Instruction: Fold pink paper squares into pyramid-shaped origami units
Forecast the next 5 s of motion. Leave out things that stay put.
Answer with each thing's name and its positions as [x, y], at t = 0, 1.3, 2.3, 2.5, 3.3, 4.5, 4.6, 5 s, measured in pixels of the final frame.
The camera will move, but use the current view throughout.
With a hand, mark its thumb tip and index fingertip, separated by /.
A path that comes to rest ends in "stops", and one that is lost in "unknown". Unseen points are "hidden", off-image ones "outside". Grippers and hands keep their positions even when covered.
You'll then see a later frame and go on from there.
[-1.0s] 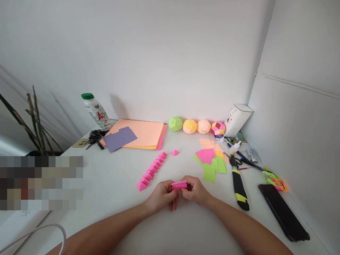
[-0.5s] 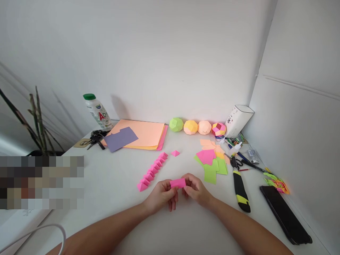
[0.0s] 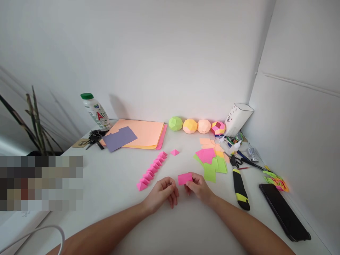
pink paper square: [185, 178] [181, 188] stops
left hand: [178, 183]/[174, 189] [179, 184]/[178, 192] [178, 187]/[180, 180] [178, 187]/[182, 179] [179, 187]/[184, 185] [178, 190]/[183, 180] [178, 190]/[183, 181] [179, 188]/[182, 184]
right hand: [186, 184]/[185, 185] [183, 185]/[184, 192] [181, 189]/[184, 193] [182, 188]/[183, 192] [183, 183]/[183, 188] [183, 185]/[182, 189] [183, 185]/[182, 189] [183, 185]/[184, 185]

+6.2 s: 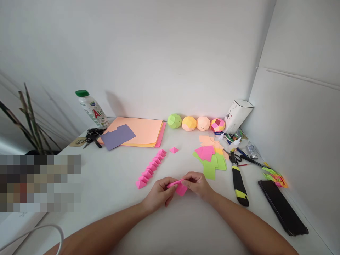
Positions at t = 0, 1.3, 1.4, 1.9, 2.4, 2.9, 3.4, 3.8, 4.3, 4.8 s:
left hand: [179, 183]/[181, 187] [179, 182]/[179, 186] [179, 183]/[179, 186] [179, 182]/[177, 186] [179, 182]/[175, 188] [180, 183]/[177, 185] [179, 183]/[176, 187] [179, 182]/[176, 187] [173, 178]/[170, 183] [177, 182]/[175, 187]

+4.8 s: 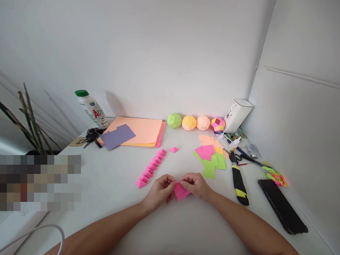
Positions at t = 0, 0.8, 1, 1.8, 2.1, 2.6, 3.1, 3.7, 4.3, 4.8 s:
pink paper square: [181, 191] [182, 192] [182, 193] [180, 189] [179, 186] [177, 185] [175, 186] [178, 182] [177, 185] [177, 186]
black smartphone: [282, 205] [282, 205] [282, 205] [282, 205] [282, 205] [282, 205] [282, 205] [282, 205] [276, 202] [268, 194]
left hand: [178, 181]/[175, 186] [179, 183]/[176, 189] [179, 185]/[176, 190] [176, 178]/[173, 184] [177, 179]/[175, 180] [174, 178]/[170, 176] [174, 178]/[172, 177] [177, 185]/[177, 176] stops
right hand: [180, 183]/[180, 186] [182, 185]/[181, 186] [182, 186]/[181, 188] [181, 182]/[182, 185] [181, 181]/[181, 182] [182, 181]/[179, 182] [181, 186]/[179, 177] [180, 188]/[178, 173] [261, 193]/[272, 184] unknown

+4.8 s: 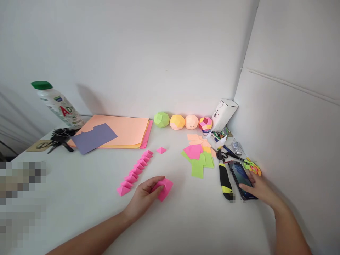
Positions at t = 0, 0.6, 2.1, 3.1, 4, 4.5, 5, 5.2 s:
black smartphone: [250, 187] [244, 180] stops

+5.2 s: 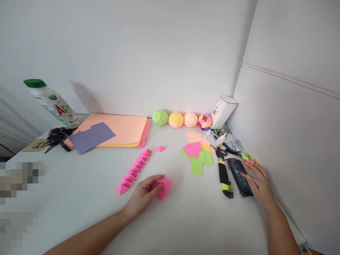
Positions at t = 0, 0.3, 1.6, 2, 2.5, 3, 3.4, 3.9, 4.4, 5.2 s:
left hand: [162, 184]/[165, 178] [162, 184]/[165, 177] [162, 183]/[165, 177] [162, 183]/[165, 177] [162, 184]/[164, 178] [163, 185]/[166, 180] [162, 186]/[167, 183] stops
right hand: [248, 177]/[240, 175] [252, 180]/[245, 184] [245, 175]/[242, 167] [248, 174]/[243, 168] [249, 174]/[243, 168] [249, 174]/[244, 167] [249, 175]/[243, 167] [245, 172]/[239, 165] stops

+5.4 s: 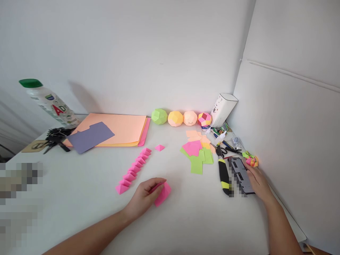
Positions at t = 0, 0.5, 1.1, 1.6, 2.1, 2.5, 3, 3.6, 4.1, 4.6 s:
right hand: [248, 170]/[242, 162] [249, 170]/[243, 162] [249, 170]/[243, 162] [249, 170]/[243, 163] [249, 170]/[243, 162] [249, 171]/[243, 162] [248, 171]/[243, 162] [250, 177]/[246, 166] [248, 184]/[247, 168] [250, 178]/[248, 167]

